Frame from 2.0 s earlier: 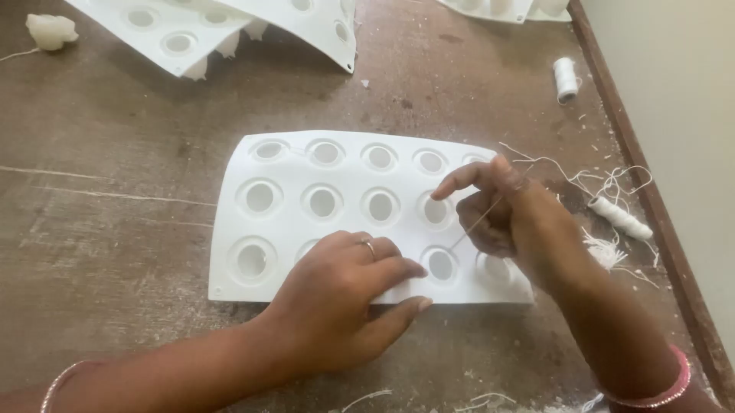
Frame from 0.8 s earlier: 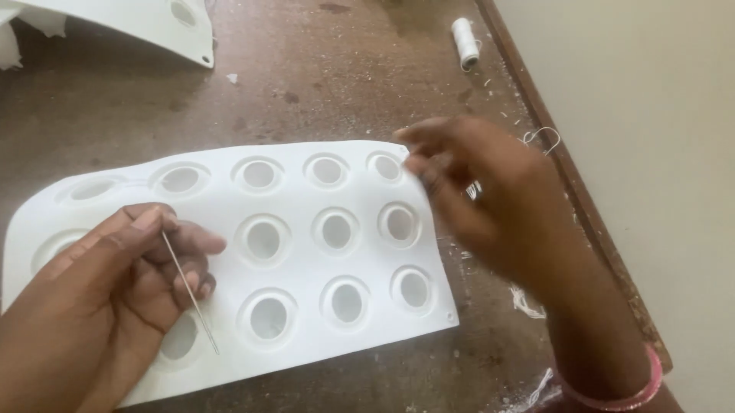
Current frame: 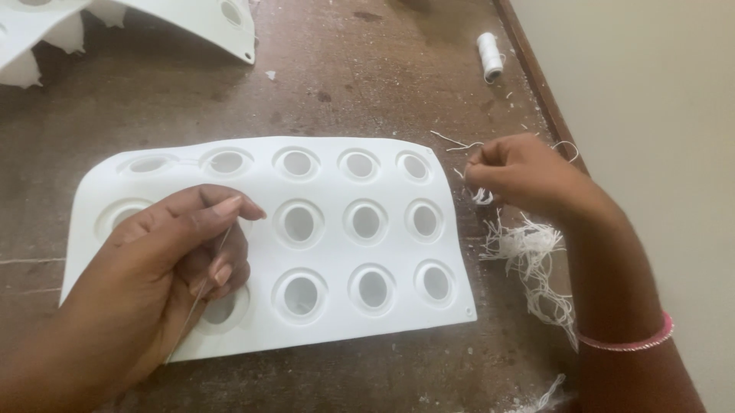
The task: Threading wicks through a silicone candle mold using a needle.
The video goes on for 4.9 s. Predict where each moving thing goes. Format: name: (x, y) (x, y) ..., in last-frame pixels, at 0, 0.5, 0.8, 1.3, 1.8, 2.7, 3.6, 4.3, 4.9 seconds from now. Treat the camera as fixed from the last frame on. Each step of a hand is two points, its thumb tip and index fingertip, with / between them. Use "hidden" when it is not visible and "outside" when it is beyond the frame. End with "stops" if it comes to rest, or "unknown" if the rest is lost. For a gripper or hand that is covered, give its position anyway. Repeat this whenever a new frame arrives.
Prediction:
long metal needle: (199, 295) (235, 317) (259, 257) hidden hidden hidden (293, 305) (299, 306) hidden
short white wick piece: (462, 176) (364, 224) (335, 253) (313, 277) (311, 266) (331, 239) (304, 314) (304, 309) (297, 310)
left hand: (221, 208)/(251, 218) (256, 236)/(292, 229) (293, 289)/(312, 276) (291, 288)/(295, 301) (291, 283)/(284, 284) (233, 259)/(266, 266) (295, 312)/(322, 288) (297, 314)/(326, 296) (299, 314)/(329, 292)
right hand: (467, 178)/(469, 190) (386, 219)/(380, 220) (359, 259)/(349, 251) (341, 283)/(332, 268) (331, 275)/(332, 264) (348, 250)/(346, 243) (321, 309)/(322, 299) (313, 313)/(315, 295) (302, 309)/(305, 294)

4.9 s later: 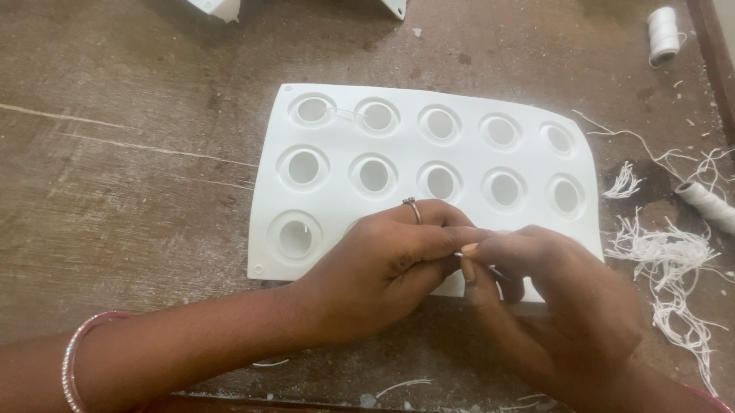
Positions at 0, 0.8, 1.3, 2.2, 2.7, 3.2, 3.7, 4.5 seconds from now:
short white wick piece: (464, 256) (466, 253) (466, 254) (466, 255) (467, 221) (466, 222) (461, 233) hidden
left hand: (456, 261)/(491, 246) (457, 260)/(485, 255) (459, 259)/(490, 248) (456, 260)/(490, 248) (449, 231)/(465, 219) (453, 226)/(445, 235) (444, 215)/(449, 243) (454, 235)/(446, 238)
right hand: (467, 256)/(479, 241) (474, 258)/(487, 240) (470, 254)/(485, 245) (471, 254)/(485, 245) (468, 240)/(483, 224) (456, 235)/(479, 229) (470, 247)/(477, 232) (463, 243)/(482, 237)

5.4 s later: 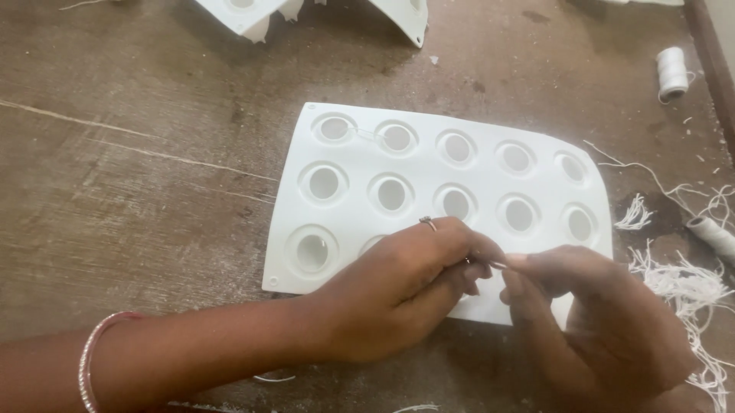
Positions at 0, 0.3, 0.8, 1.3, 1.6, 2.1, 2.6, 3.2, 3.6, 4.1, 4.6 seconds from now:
short white wick piece: (498, 265) (501, 274) (495, 282) (494, 284) (493, 280) (490, 278) (487, 276) (484, 244) (484, 245) (483, 286) (486, 290)
left hand: (472, 275)/(495, 260) (486, 282)/(511, 269) (476, 284)/(515, 264) (467, 279)/(509, 262) (470, 279)/(508, 262) (470, 277)/(506, 261) (465, 278)/(505, 261) (474, 248)/(474, 256) (468, 244)/(464, 266) (487, 283)/(541, 226) (486, 280)/(545, 210)
right hand: (507, 285)/(520, 261) (503, 302)/(513, 271) (500, 294)/(517, 271) (500, 293)/(518, 269) (499, 291)/(517, 271) (495, 286)/(513, 271) (496, 286)/(511, 269) (485, 259)/(500, 247) (498, 267)/(492, 248) (495, 295)/(502, 268) (481, 293)/(494, 276)

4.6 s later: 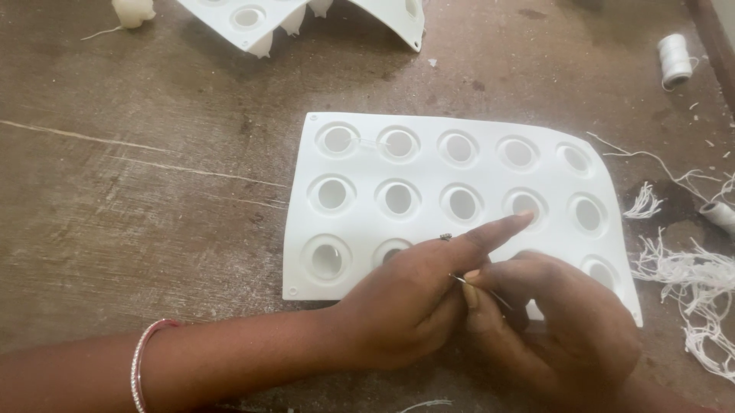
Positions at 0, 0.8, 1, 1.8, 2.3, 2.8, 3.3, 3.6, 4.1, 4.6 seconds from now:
short white wick piece: (478, 288) (476, 289) (473, 289) (485, 273) (499, 262) (497, 258) (485, 239) (483, 237) (501, 245) (501, 242)
left hand: (478, 278)/(529, 208) (475, 278)/(525, 209) (479, 275)/(525, 209) (473, 287)/(505, 195) (489, 271)/(483, 250) (480, 252)/(472, 240) (467, 244)/(464, 222) (461, 237)/(458, 219) (468, 243)/(473, 206) (465, 244)/(474, 214)
right hand: (473, 291)/(485, 274) (464, 293)/(479, 275) (462, 290)/(477, 272) (499, 278)/(513, 260) (506, 269)/(510, 254) (481, 268)/(486, 241) (476, 256)/(476, 249) (479, 254)/(476, 248) (474, 252)/(476, 245) (479, 251)/(476, 240)

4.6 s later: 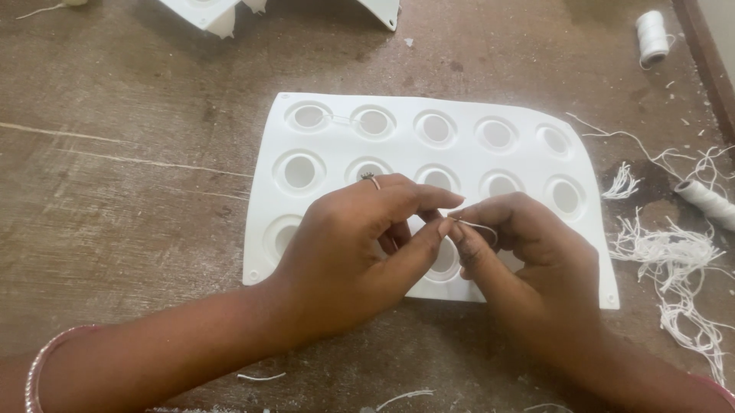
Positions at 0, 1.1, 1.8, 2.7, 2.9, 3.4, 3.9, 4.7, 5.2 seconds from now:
white silicone candle mold with 15 cavities: (430, 186) (430, 186) (438, 184) (427, 184) (403, 188) (369, 191) (374, 189) (362, 182) (361, 186)
long metal needle: (454, 237) (450, 254) (495, 319) (550, 209) (584, 171) (528, 187) (616, 223) (609, 222) (583, 199)
short white wick piece: (480, 227) (480, 223) hidden hidden (682, 172) (601, 195) outside (734, 266) (639, 213)
left hand: (441, 230)/(451, 199) (432, 229)/(433, 217) (421, 196)/(419, 201) (414, 198)/(410, 214) (398, 204)/(380, 214) (484, 283)/(453, 229) (480, 199)/(478, 197) (469, 183)/(470, 188) (462, 175)/(462, 186)
right hand: (457, 237)/(455, 226) (483, 238)/(474, 229) (533, 392)/(534, 366) (649, 253)/(644, 241) (667, 171)/(663, 164) (592, 194)/(611, 182) (700, 258)/(646, 292) (734, 216)/(708, 207) (643, 197)/(662, 174)

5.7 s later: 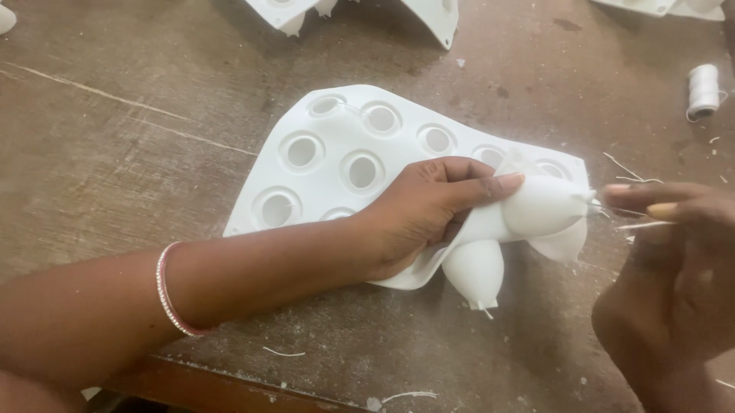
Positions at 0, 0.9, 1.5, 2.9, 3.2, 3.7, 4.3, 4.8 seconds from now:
white silicone candle mold with 15 cavities: (408, 184) (417, 183) (429, 189) (437, 197) (437, 198) (436, 210) (435, 217) (429, 222)
long metal needle: (620, 210) (596, 220) hidden (561, 217) (563, 210) (605, 195) (545, 206) (548, 193)
short white wick piece: (645, 225) (604, 236) (619, 333) (585, 349) (572, 352) hidden hidden hidden
left hand: (510, 180)/(508, 196) (512, 172)/(516, 181) (537, 232)/(538, 226) (542, 261)/(542, 254) (542, 263)/(540, 256) (541, 353)/(527, 343) (534, 412)/(536, 398) (526, 402)/(522, 394)
right hand: (667, 223)/(652, 223) (622, 219)/(629, 221) (682, 231)/(668, 185) (566, 197)/(548, 216) (576, 184)/(559, 197) (632, 148)/(610, 156) (530, 199)/(532, 190) (552, 211)/(559, 185)

